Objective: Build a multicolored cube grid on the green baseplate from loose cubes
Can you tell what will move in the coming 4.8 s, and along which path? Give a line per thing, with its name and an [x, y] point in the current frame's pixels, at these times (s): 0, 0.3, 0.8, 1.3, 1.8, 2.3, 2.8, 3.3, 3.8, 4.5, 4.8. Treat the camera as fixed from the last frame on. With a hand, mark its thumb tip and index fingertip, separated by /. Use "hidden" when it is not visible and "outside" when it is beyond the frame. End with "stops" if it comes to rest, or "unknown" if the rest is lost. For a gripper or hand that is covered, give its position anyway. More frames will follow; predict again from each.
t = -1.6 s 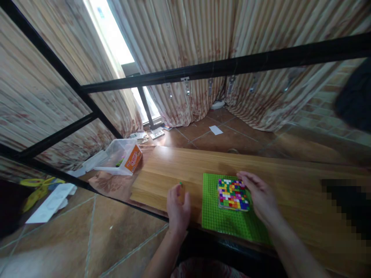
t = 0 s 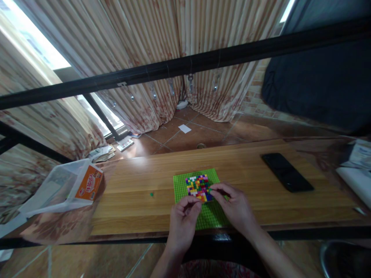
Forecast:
small green cube: [209, 190] [205, 182] [203, 182] hidden hidden hidden hidden hidden hidden hidden hidden
small green cube: [152, 194] [152, 194] [152, 194] [152, 194] [152, 194] [152, 194] [152, 196] [175, 191] [187, 183] [187, 180] [188, 181]
left hand: [201, 203]/[202, 205] [190, 197]/[189, 196] [190, 196]/[190, 195] [192, 196]/[188, 188] [192, 196]/[189, 188] [193, 197]/[191, 188] [152, 199]/[154, 195] [176, 194]/[176, 193] [186, 188]/[189, 184] [188, 182]/[186, 176] [189, 183]/[189, 179]
right hand: [211, 192]/[208, 192] [207, 181]/[204, 181] [206, 182]/[207, 178] [204, 182]/[205, 174] [203, 183]/[205, 174] [203, 179]/[204, 175] [219, 178]/[215, 177] [219, 179]/[215, 179] [219, 179]/[214, 178] [213, 181]/[209, 178] [208, 184]/[206, 178]

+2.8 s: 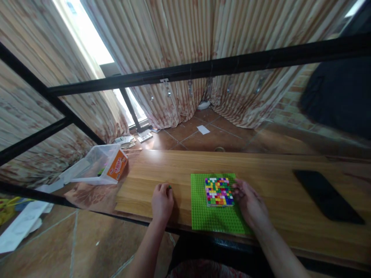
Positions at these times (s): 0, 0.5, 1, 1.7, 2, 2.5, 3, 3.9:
small green cube: [170, 187] [194, 186] [208, 181] [208, 179] [209, 179] hidden hidden hidden
left hand: [170, 189]/[171, 186] [195, 190]/[195, 189] [207, 185]/[210, 183] [208, 180]/[206, 174] [210, 182]/[210, 178] [209, 183]/[209, 176] [205, 177]/[209, 178] [200, 178]/[203, 174]
right hand: [242, 183]/[237, 181] [242, 184]/[237, 183] [242, 185]/[236, 182] [236, 185]/[231, 181] [230, 186]/[227, 180] [230, 186]/[226, 181] [231, 186]/[226, 182] [238, 187]/[230, 182]

